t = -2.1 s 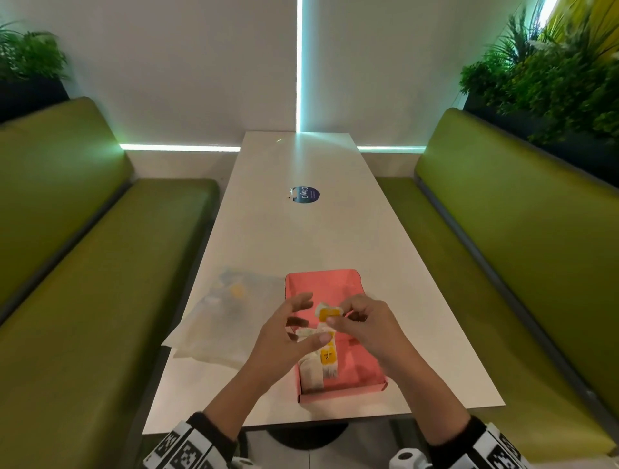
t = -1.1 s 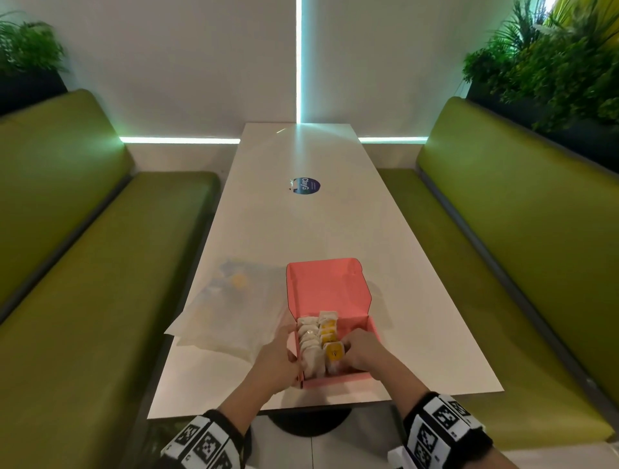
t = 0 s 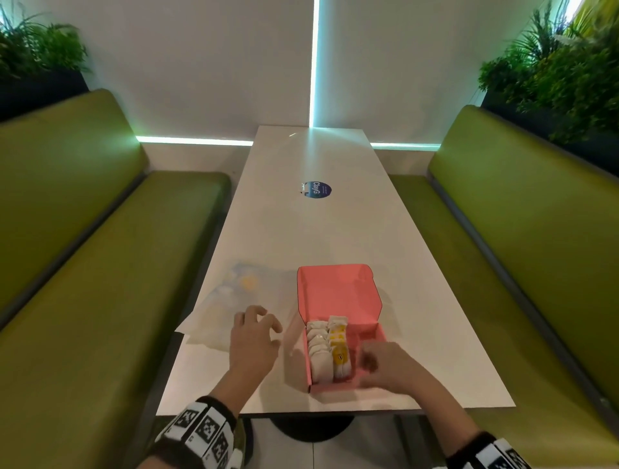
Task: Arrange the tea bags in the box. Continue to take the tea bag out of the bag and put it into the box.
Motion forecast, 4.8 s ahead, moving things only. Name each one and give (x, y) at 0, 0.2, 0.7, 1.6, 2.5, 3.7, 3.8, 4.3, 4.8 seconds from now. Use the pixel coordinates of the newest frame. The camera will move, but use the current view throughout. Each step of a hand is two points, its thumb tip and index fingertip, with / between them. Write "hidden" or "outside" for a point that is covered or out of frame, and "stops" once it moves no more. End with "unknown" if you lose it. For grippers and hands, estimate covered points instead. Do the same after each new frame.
translucent plastic bag: (232, 306) (234, 305) (240, 308) (220, 337) (237, 319) (232, 316) stops
bunch of tea bags: hidden hidden hidden (239, 319) (275, 282) (303, 330) (303, 333) (300, 346) (284, 343)
left hand: (276, 339)/(279, 331) (268, 335)/(272, 334) (242, 332)/(255, 327) (212, 369)/(217, 305) (256, 350)/(233, 298) (304, 304)/(317, 279) (325, 332)/(325, 295) (317, 334)/(322, 302) (293, 308)/(293, 328)
right hand: (355, 381)/(362, 369) (360, 380)/(357, 375) (327, 342)/(324, 340) (240, 336)/(234, 318) (288, 293)/(285, 283) (316, 334)/(305, 323) (312, 332)/(303, 322) (325, 313)/(319, 301) (340, 303)/(331, 296)

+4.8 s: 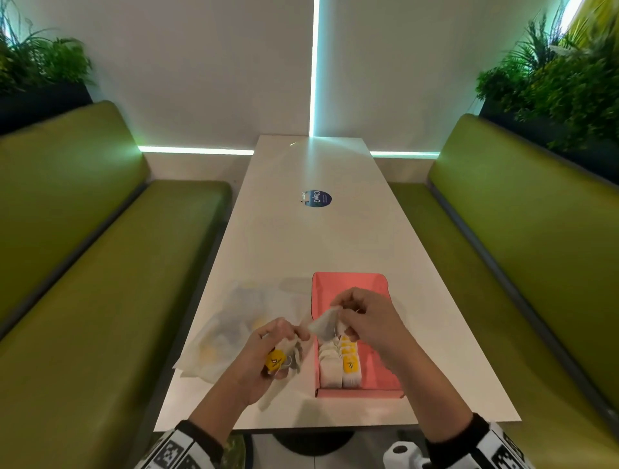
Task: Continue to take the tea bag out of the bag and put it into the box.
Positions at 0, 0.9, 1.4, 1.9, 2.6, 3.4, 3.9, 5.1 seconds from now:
bunch of tea bags: (284, 358) (303, 354) (299, 351) (300, 346) (295, 338) (289, 331) (292, 334) (314, 343)
tea bag with yellow tag: (325, 324) (323, 332) (334, 334) (325, 324) (323, 327) (312, 316) (320, 321) (332, 322)
left hand: (293, 322)/(293, 341) (326, 328)/(330, 340) (328, 333)/(332, 327) (318, 320)/(323, 328) (309, 322)/(317, 315) (299, 311)/(307, 307) (308, 317)/(314, 311) (341, 332)/(336, 342)
right hand: (341, 316)/(331, 309) (322, 325)/(339, 311) (328, 324)/(339, 327) (319, 343)/(332, 337) (321, 334)/(323, 341) (316, 331)/(311, 339) (314, 326)/(315, 319) (338, 302)/(336, 314)

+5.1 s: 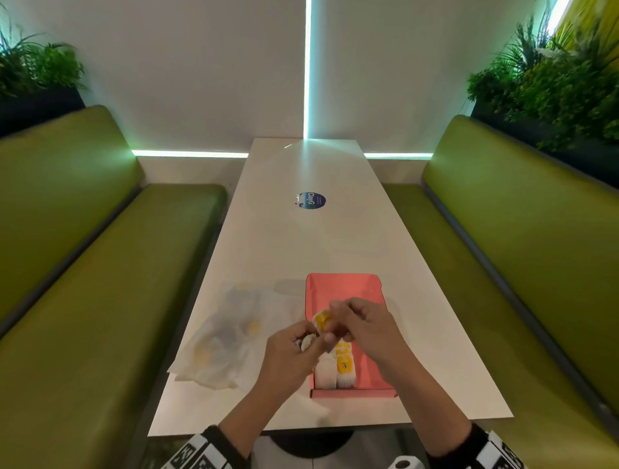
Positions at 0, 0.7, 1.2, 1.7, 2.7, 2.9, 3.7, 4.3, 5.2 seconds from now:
bunch of tea bags: (307, 343) (315, 349) hidden hidden (305, 369) (305, 368) (300, 369) (301, 366) (277, 351)
tea bag with yellow tag: (324, 323) (351, 332) (355, 372) (353, 375) (342, 375) (343, 371) (345, 376) stops
tea bag with yellow tag: hidden hidden hidden hidden hidden hidden hidden (315, 334) (332, 331)
left hand: (334, 333)/(328, 342) (334, 349)/(336, 341) (337, 360)/(331, 356) (333, 357)/(329, 349) (328, 371)/(314, 339) (327, 372)/(311, 339) (328, 375)/(322, 342) (297, 322)/(321, 343) (283, 322)/(292, 334)
right hand: (329, 303)/(328, 315) (350, 336)/(357, 337) (349, 378)/(363, 379) (352, 378)/(358, 383) (336, 378)/(350, 357) (341, 370)/(350, 359) (315, 356)/(315, 355) (326, 322)/(319, 315) (336, 325)/(337, 321)

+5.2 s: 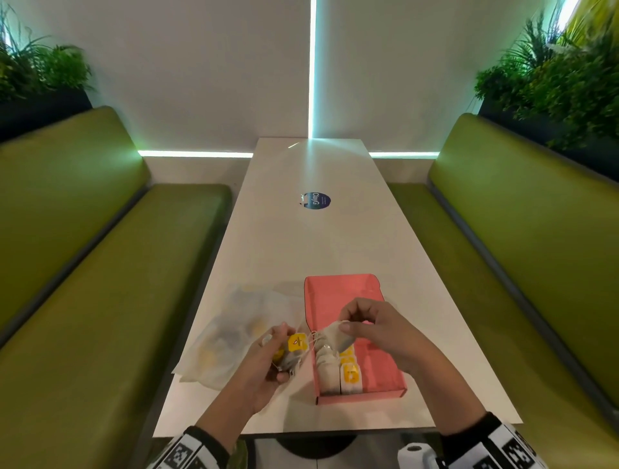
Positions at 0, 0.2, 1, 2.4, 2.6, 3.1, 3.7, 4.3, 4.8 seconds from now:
bunch of tea bags: (281, 354) (285, 358) (272, 355) (264, 322) (287, 325) (302, 319) (287, 313) (290, 314) (281, 308)
tea bag with yellow tag: (338, 335) (338, 323) (352, 291) (345, 312) (353, 304) (389, 317) (374, 329) (374, 329) (390, 334)
tea bag with yellow tag: (297, 347) (304, 342) (339, 302) (299, 325) (338, 332) (323, 315) (315, 304) (330, 317) (337, 314)
left hand: (288, 325)/(297, 337) (294, 328)/(305, 341) (288, 329)/(290, 331) (273, 283)/(270, 299) (314, 298)/(329, 300) (339, 331)/(331, 305) (315, 296)/(323, 298) (323, 299)/(326, 292) (311, 291)/(315, 290)
right hand: (341, 328)/(342, 324) (341, 312)/(342, 310) (343, 280)/(343, 280) (326, 297)/(322, 288) (339, 289)/(329, 279) (374, 304)/(366, 297) (337, 294)/(334, 311) (334, 296)/(338, 304) (344, 298)/(349, 305)

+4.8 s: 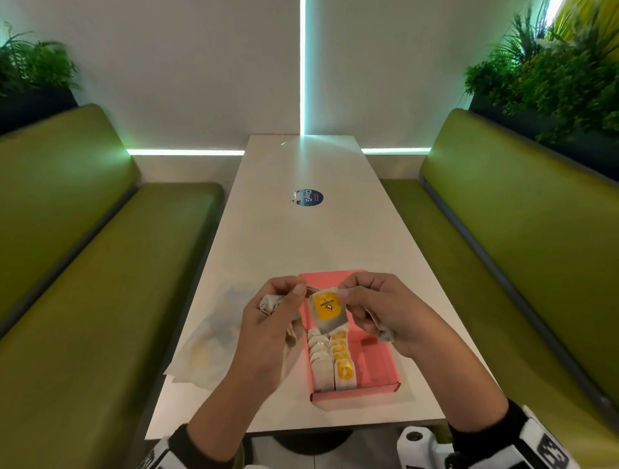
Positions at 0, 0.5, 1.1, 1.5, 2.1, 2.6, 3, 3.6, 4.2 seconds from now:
bunch of tea bags: (272, 306) (270, 292) (252, 283) (292, 293) (288, 301) (283, 316) (273, 306) (271, 307) (280, 310)
tea bag with yellow tag: (381, 329) (390, 353) (398, 358) (396, 347) (394, 339) (395, 290) (375, 297) (377, 293) hidden
tea bag with yellow tag: (328, 310) (330, 322) (339, 336) (336, 325) (334, 306) (326, 326) (316, 311) (312, 312) (317, 307)
left hand: (302, 287)/(305, 286) (306, 276)/(312, 280) (285, 253)/(275, 236) (334, 301)/(336, 299) (329, 292)/(327, 308) (327, 308)/(329, 315) (315, 291)/(316, 299) (312, 292)/(318, 300) (318, 291)/(316, 299)
right hand: (335, 294)/(340, 300) (322, 335)/(331, 331) (337, 350)/(347, 349) (329, 332)/(340, 332) (341, 306)/(344, 310) (345, 305)/(352, 299) (335, 295)/(337, 295) (334, 291)/(332, 276) (333, 293)/(334, 298)

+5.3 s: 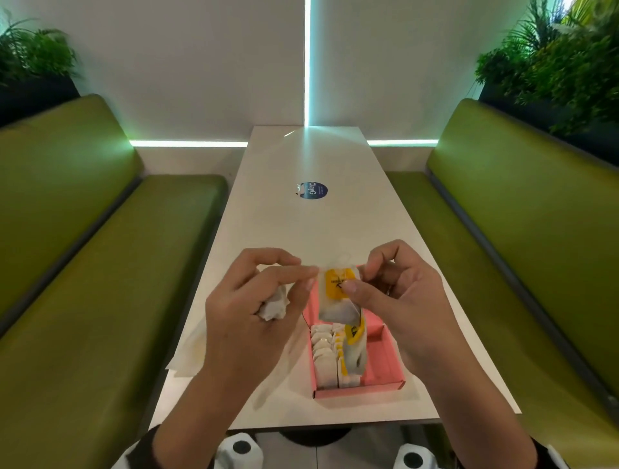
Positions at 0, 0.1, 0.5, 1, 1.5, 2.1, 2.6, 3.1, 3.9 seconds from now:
bunch of tea bags: (273, 302) (276, 308) (287, 298) (289, 303) (280, 301) (272, 292) (261, 287) (269, 291) (275, 287)
tea bag with yellow tag: (355, 346) (363, 338) (348, 338) (338, 333) (342, 331) (318, 324) (320, 313) (314, 323) (341, 332)
tea bag with yellow tag: (339, 294) (344, 290) (329, 299) (322, 300) (325, 305) (316, 285) (305, 277) (311, 273) (311, 301)
left hand: (312, 276)/(315, 272) (308, 293)/(311, 291) (328, 280)/(330, 289) (324, 285)/(332, 288) (324, 297)/(329, 295) (315, 279)/(318, 273) (302, 266)/(304, 260) (308, 269)/(310, 263) (315, 278)/(306, 295)
right hand: (337, 287)/(365, 278) (344, 285)/(370, 276) (340, 276)/(351, 276) (332, 285)/(328, 285) (337, 285)/(336, 298) (329, 300)/(322, 309) (326, 279)/(330, 295) (312, 287)/(317, 299) (318, 306)/(328, 315)

